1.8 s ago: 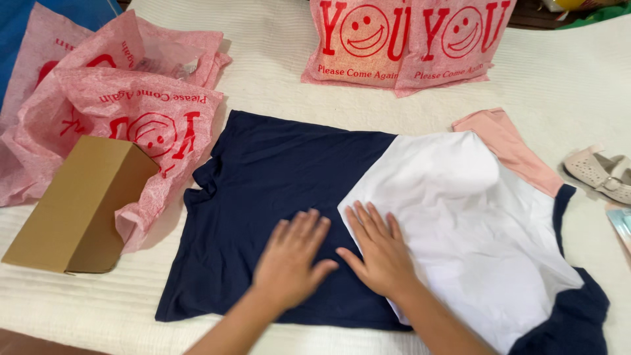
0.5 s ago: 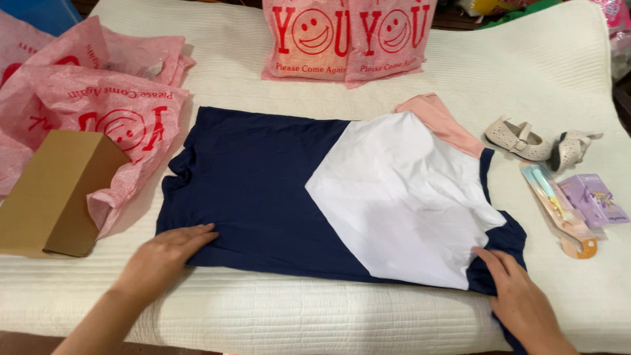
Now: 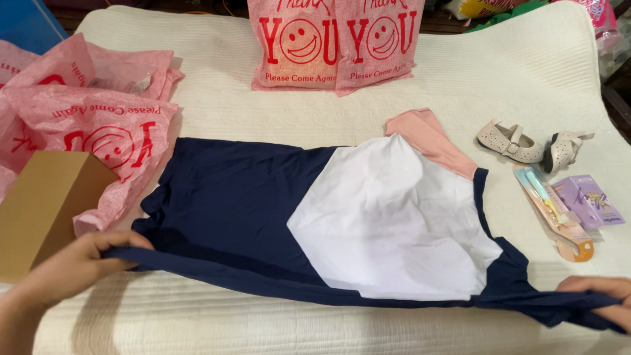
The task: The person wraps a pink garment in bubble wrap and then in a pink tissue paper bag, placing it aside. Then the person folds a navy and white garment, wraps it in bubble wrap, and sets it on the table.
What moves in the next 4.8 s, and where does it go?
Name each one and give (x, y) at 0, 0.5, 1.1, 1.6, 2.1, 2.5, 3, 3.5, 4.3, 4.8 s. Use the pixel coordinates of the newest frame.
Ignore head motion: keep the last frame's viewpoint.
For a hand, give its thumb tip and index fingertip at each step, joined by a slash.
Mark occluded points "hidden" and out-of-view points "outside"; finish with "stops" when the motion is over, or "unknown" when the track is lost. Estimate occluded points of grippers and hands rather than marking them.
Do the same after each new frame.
navy, white and pink garment: (335, 222) (316, 190) (317, 181) (351, 196) (332, 250) (319, 255) (335, 255) (355, 255) (350, 248) (344, 257)
left hand: (136, 263)/(147, 256) (158, 145)/(161, 141) (245, 220)/(263, 184) (188, 219)/(200, 198) (173, 266)/(174, 252) (231, 216)/(225, 206) (364, 194)/(365, 190) (424, 183)/(420, 185) (434, 206)/(440, 183) (437, 220)/(431, 215)
right hand: (577, 306)/(561, 296) (516, 135)/(504, 129) (468, 235)/(454, 200) (519, 251)/(485, 220) (501, 287)/(479, 256) (400, 209)/(404, 200) (503, 242)/(515, 225) (510, 228)/(514, 229) (538, 237)/(543, 214) (519, 245)/(513, 239)

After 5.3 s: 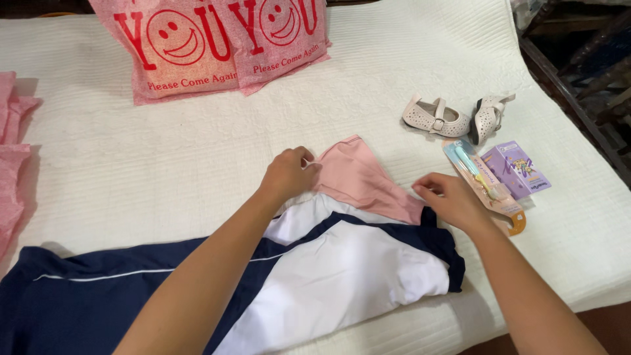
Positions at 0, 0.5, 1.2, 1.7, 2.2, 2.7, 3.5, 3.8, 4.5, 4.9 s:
navy, white and pink garment: (266, 281) (296, 265) (284, 267) (274, 271) (276, 274) (269, 268) (268, 276) (263, 285) (267, 291) (257, 280)
left hand: (319, 167)/(310, 160) (364, 140)/(355, 139) (330, 158)/(318, 151) (326, 164)/(321, 157) (330, 160)/(319, 148) (333, 172)/(344, 159) (375, 170)/(376, 167) (371, 182)/(370, 179) (372, 277)/(382, 238) (356, 191)/(342, 189)
right hand: (416, 191)/(417, 189) (423, 212)/(429, 209) (414, 183)/(417, 177) (357, 154)/(366, 155) (367, 149)/(373, 150) (400, 164)/(401, 153) (373, 264)/(369, 217) (362, 277)/(358, 223) (394, 298)/(385, 249) (409, 225)/(404, 221)

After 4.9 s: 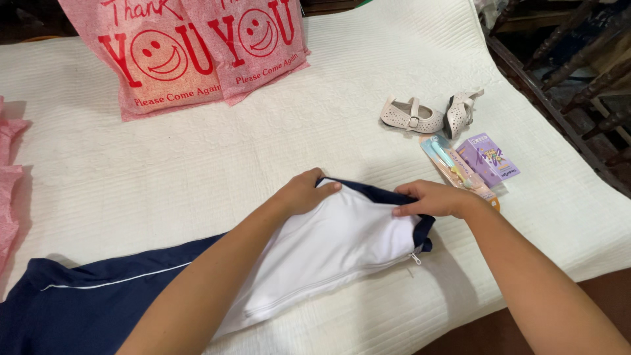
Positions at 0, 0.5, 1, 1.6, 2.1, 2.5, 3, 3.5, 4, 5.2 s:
navy, white and pink garment: (251, 276) (263, 266) (226, 274) (226, 282) (227, 277) (229, 273) (222, 269) (210, 271) (232, 272) (197, 294)
left hand: (341, 186)/(329, 185) (340, 188)/(326, 184) (169, 251)/(170, 242) (97, 291)/(86, 286) (63, 274)/(55, 269) (161, 303)/(124, 270) outside outside (15, 309)/outside outside
right hand: (394, 215)/(390, 212) (392, 200)/(390, 184) (323, 221)/(313, 205) (278, 238)/(265, 236) (256, 226)/(257, 223) (177, 302)/(166, 259) (179, 307)/(183, 294) (175, 303)/(187, 295) (180, 267)/(178, 251) outside

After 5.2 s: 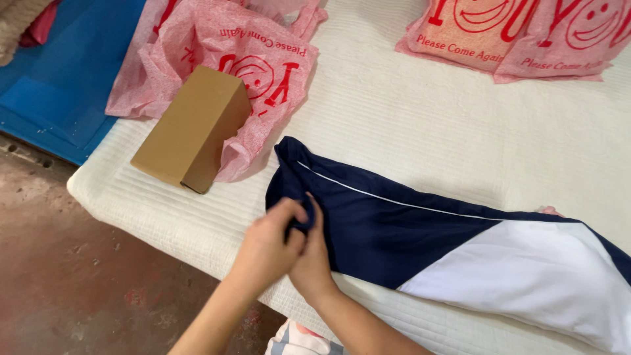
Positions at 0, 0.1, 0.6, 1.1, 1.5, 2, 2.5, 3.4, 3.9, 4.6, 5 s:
navy, white and pink garment: (449, 247) (452, 246) (479, 258) (506, 268) (507, 269) (510, 272) (462, 248) (463, 259) (490, 259) (469, 257) (453, 250)
left hand: (295, 233)/(296, 217) (312, 227)/(308, 212) (293, 174)/(320, 171) (411, 239)/(405, 204) (417, 195)/(422, 186) (409, 198)/(396, 178) (344, 192)/(342, 170) (374, 239)/(389, 245) (428, 223)/(429, 231) (363, 176)/(365, 188) (352, 198)/(353, 181)
right hand: (275, 241)/(297, 202) (302, 221)/(298, 210) (353, 223)/(324, 215) (418, 286)/(428, 262) (440, 304)/(445, 268) (407, 306)/(419, 266) (388, 278)/(391, 253) (387, 334)/(386, 314) (431, 317)/(432, 292) (368, 298)/(367, 273) (395, 305)/(431, 264)

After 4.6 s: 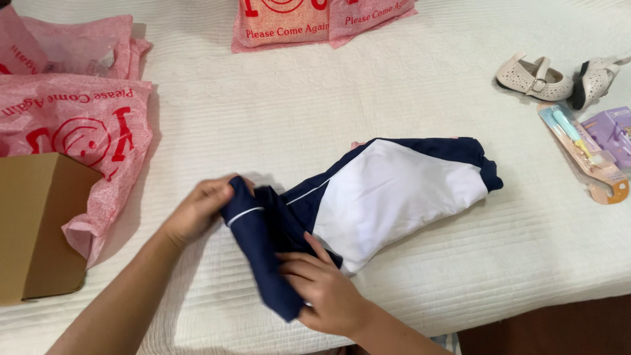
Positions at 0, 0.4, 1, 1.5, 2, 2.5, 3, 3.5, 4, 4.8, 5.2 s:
navy, white and pink garment: (360, 212) (341, 214) (341, 213) (341, 219) (336, 219) (340, 218) (343, 218) (370, 206) (372, 200) (363, 200) (348, 203)
left hand: (231, 188)/(246, 197) (239, 213)/(236, 195) (251, 203)/(252, 196) (304, 330)/(291, 300) (275, 281)/(277, 278) (299, 289)/(287, 277) (233, 227)/(214, 214) (250, 189)/(257, 188) (303, 188)/(299, 181) (298, 188)/(275, 181) (290, 215)/(273, 179)
right hand: (287, 302)/(275, 279) (305, 297)/(316, 242) (325, 290)/(316, 283) (335, 305)/(312, 284) (318, 302)/(315, 275) (313, 283)/(314, 266) (270, 320)/(272, 284) (300, 294)/(299, 277) (331, 273)/(324, 256) (282, 269)/(288, 243) (320, 271)/(325, 233)

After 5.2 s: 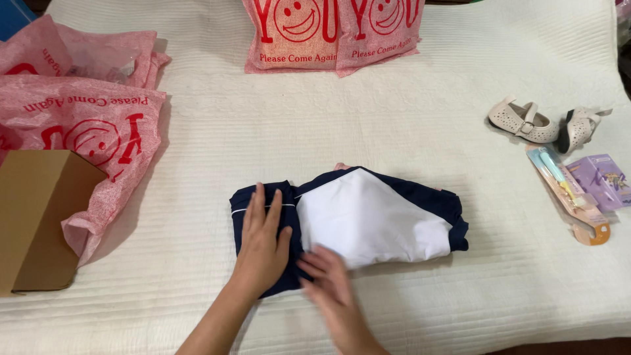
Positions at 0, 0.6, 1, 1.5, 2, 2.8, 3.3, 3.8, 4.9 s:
navy, white and pink garment: (345, 225) (354, 220) (339, 226) (318, 226) (320, 228) (284, 217) (270, 226) (282, 224) (295, 218)
left hand: (289, 231)/(276, 195) (350, 247)/(330, 202) (362, 276)/(344, 212) (358, 268)/(333, 212) (386, 255)/(367, 214) (271, 205)/(253, 203) (252, 197)/(260, 213) (283, 211)/(250, 185) (257, 246)/(264, 249)
right hand: (312, 288)/(320, 252) (431, 223)/(427, 213) (403, 222)/(421, 204) (364, 267)/(360, 218) (379, 235)/(407, 211) (258, 274)/(275, 208) (247, 284)/(277, 208) (273, 280)/(286, 252) (322, 206)/(334, 198)

